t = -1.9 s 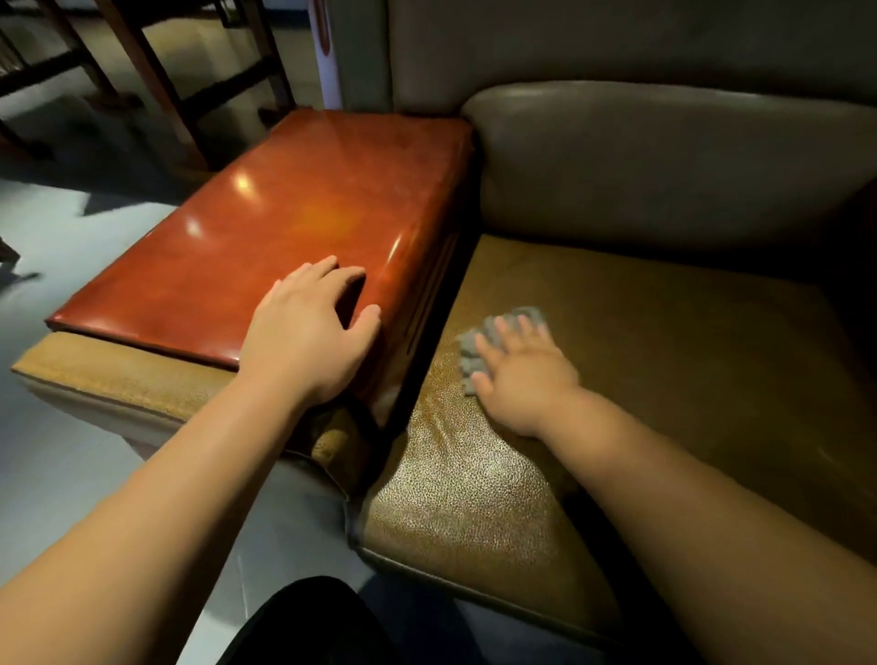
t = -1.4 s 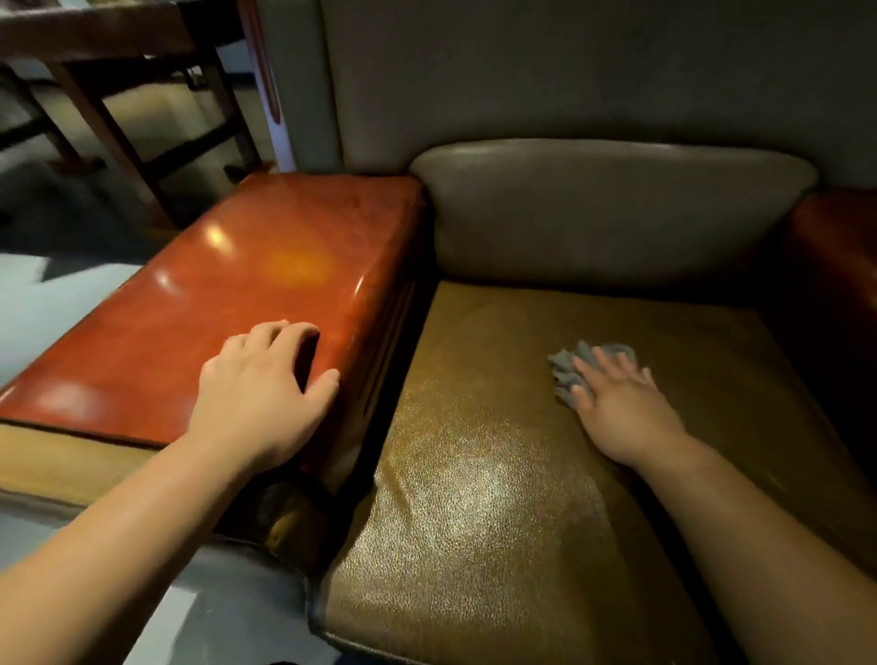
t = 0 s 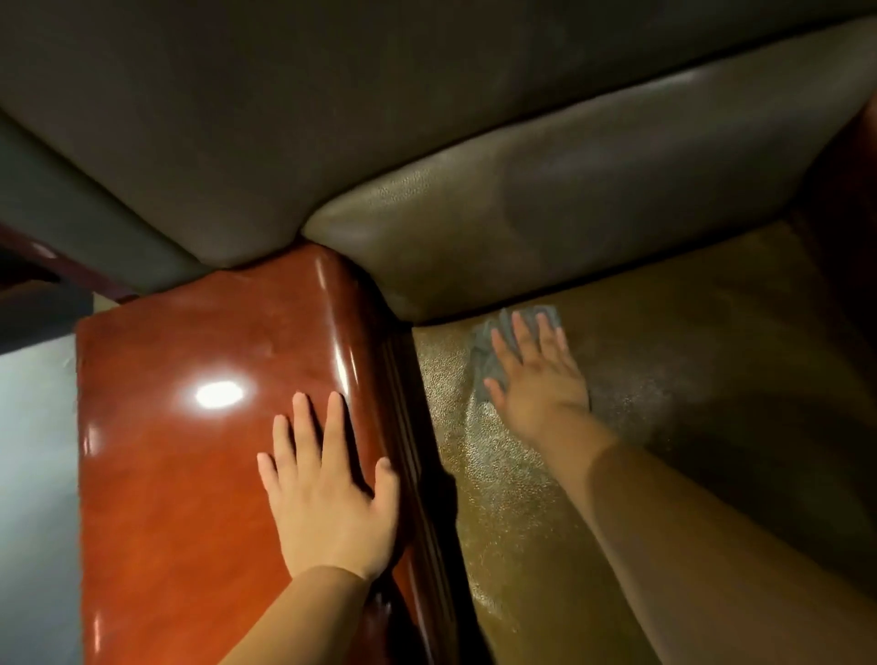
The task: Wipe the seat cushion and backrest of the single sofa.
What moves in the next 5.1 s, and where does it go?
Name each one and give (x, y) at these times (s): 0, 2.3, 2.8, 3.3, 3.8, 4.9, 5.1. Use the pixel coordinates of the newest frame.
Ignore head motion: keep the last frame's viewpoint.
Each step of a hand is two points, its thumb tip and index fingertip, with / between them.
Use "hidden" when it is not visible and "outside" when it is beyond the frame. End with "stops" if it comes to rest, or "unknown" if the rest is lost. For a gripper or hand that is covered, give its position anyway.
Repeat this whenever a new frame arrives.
gray cleaning cloth: (504, 343) (650, 393) (690, 383) (780, 110) outside outside (718, 93)
right hand: (490, 370)/(500, 321) (628, 416)/(657, 375) (656, 400)/(658, 372) (803, 112)/(787, 107) outside outside/(817, 63) (669, 87)/(702, 82)

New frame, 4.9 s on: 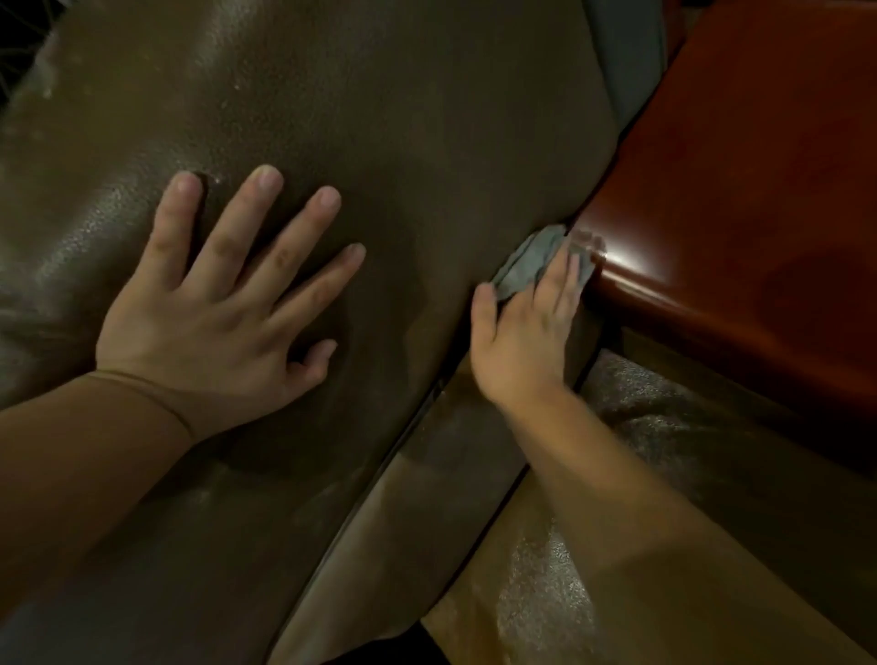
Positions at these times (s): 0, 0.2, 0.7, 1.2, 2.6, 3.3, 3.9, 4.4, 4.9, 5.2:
gray cleaning cloth: (537, 263) (470, 380) (451, 401) (423, 441) (376, 511) (395, 495) (390, 496) (335, 593) (328, 612) (408, 556)
left hand: (323, 324)/(336, 225) (324, 327)/(338, 226) (324, 326)/(340, 228) (326, 332)/(345, 234) (327, 359)/(336, 246) (251, 576)/(285, 481) (248, 570)/(285, 476) (246, 569)/(281, 488) (234, 545)/(262, 470) (264, 548)/(281, 475)
right hand: (486, 283)/(523, 284) (431, 424)/(458, 365) (434, 433)/(450, 398) (397, 481)/(422, 439) (323, 564)/(371, 494) (355, 524)/(396, 471) (359, 540)/(389, 483) (294, 618)/(351, 557) (294, 634)/(361, 575) (376, 578)/(431, 540)

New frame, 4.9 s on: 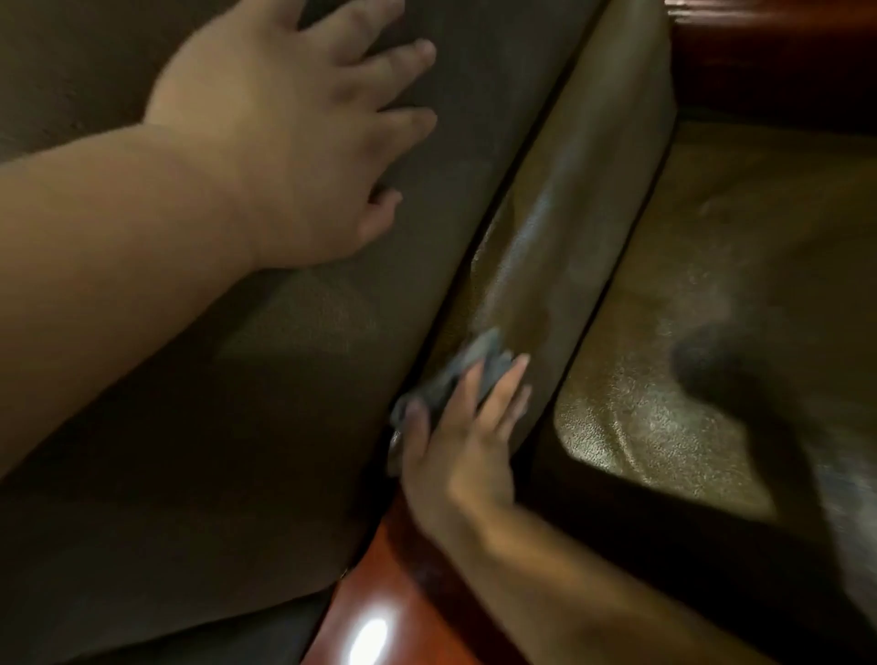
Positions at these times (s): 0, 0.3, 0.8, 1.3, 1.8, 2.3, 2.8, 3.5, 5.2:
gray cleaning cloth: (449, 384) (525, 326) (547, 327) (583, 292) (599, 254) (625, 203) (626, 135) (660, 83) (588, 318)
left hand: (393, 176)/(426, 71) (423, 193)/(433, 110) (541, 288)/(545, 217) (551, 282)/(556, 206) (556, 291)/(561, 213) (552, 299)/(561, 228) (543, 312)/(561, 230) (552, 307)/(561, 231) (559, 289)/(565, 218)
right hand: (420, 400)/(476, 353) (500, 338)/(541, 322) (510, 358)/(531, 317) (548, 319)/(562, 289) (563, 277)/(588, 236) (613, 207)/(629, 205) (606, 141)/(627, 129) (652, 73)/(672, 82) (551, 346)/(579, 329)

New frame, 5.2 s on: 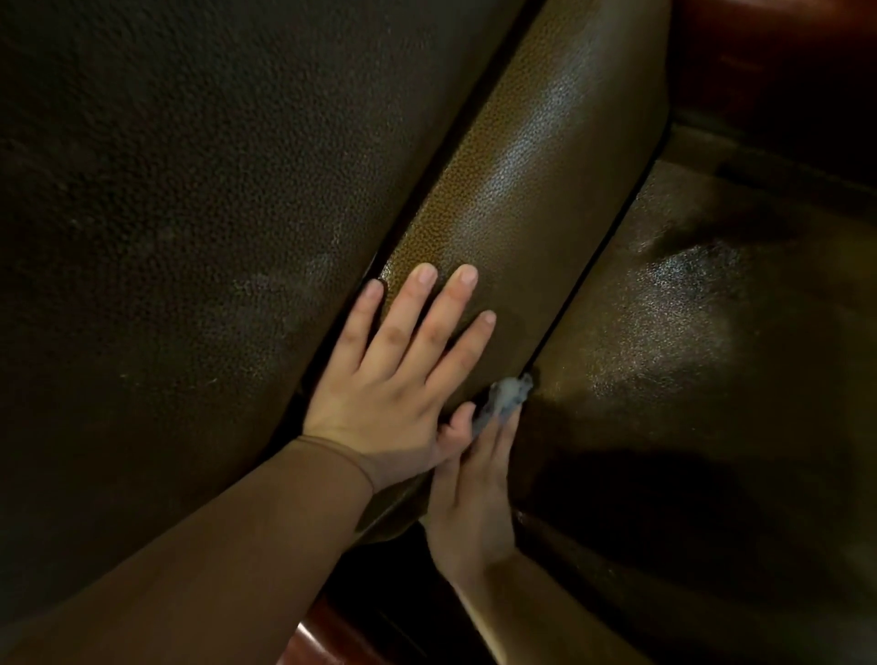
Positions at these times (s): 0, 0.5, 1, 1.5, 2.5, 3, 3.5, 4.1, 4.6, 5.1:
gray cleaning cloth: (504, 400) (481, 426) (457, 452) (346, 548) hidden outside hidden hidden hidden hidden
left hand: (459, 386)/(475, 296) (470, 385)/(475, 299) (421, 430)/(445, 349) (274, 606)/(293, 528) unknown

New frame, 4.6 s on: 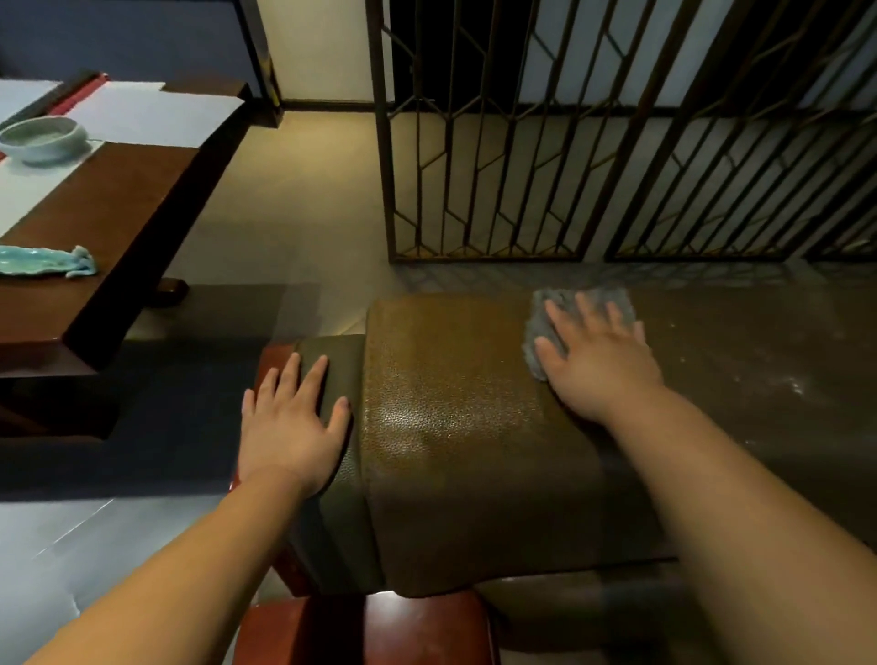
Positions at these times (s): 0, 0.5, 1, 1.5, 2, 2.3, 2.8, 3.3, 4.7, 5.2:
gray cleaning cloth: (570, 324) (531, 336) (621, 354) (616, 327) (586, 306) (640, 318) (689, 349) (733, 372) (765, 344) (737, 307)
left hand: (344, 392)/(321, 351) (343, 392)/(318, 351) (346, 355)/(332, 339) (512, 339)/(492, 307) (507, 354)/(485, 310) (508, 353)/(487, 310) (504, 354)/(485, 311) (504, 354)/(485, 312) (695, 352)/(657, 305) (680, 356)/(645, 310)
right hand: (545, 332)/(555, 295) (494, 358)/(501, 314) (597, 366)/(599, 328) (604, 339)/(616, 300) (559, 312)/(557, 279) (625, 339)/(621, 296) (682, 376)/(670, 327) (732, 412)/(716, 366) (744, 376)/(712, 338) (735, 319)/(715, 284)

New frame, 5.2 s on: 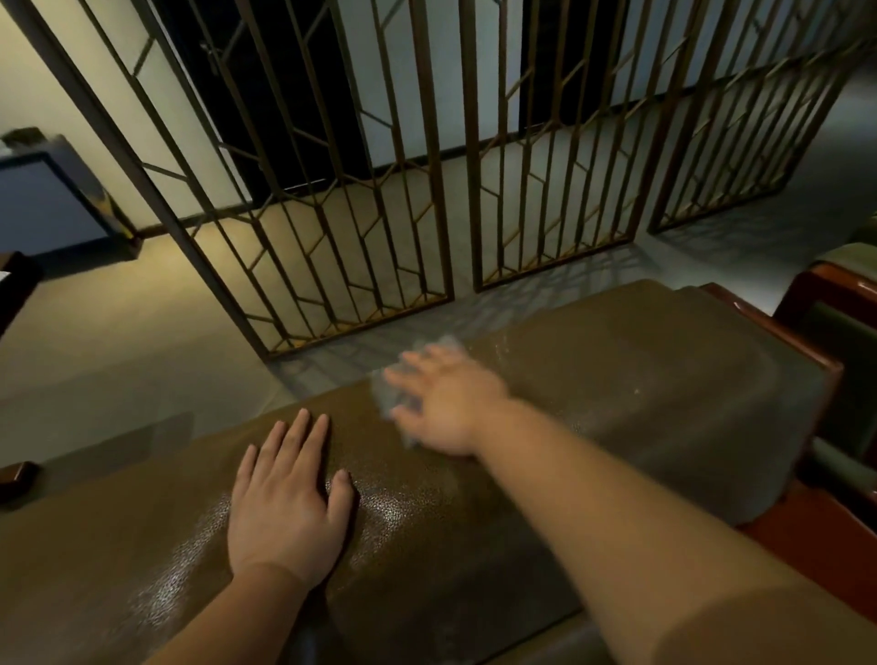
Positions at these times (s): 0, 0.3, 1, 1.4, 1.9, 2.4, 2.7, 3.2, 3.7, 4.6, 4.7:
gray cleaning cloth: (408, 387) (602, 315) (495, 375) (627, 376) (704, 318) (705, 333) (706, 343) (707, 359) (679, 443) (757, 420) (701, 460)
left hand: (343, 469)/(323, 419) (341, 469)/(324, 418) (341, 465)/(324, 418) (413, 428)/(378, 392) (504, 403)/(484, 356) (500, 408)/(481, 364) (498, 408)/(479, 367) (499, 406)/(478, 363) (503, 405)/(482, 363) (656, 430)/(669, 381) (647, 432)/(661, 382)
right hand: (396, 406)/(390, 365) (532, 327)/(539, 300) (499, 414)/(490, 400) (624, 417)/(628, 384) (668, 360)/(653, 332) (664, 306)/(649, 285) (584, 326)/(557, 305) (673, 418)/(676, 372) (639, 469)/(679, 426) (727, 426)/(770, 411) (659, 475)/(698, 450)

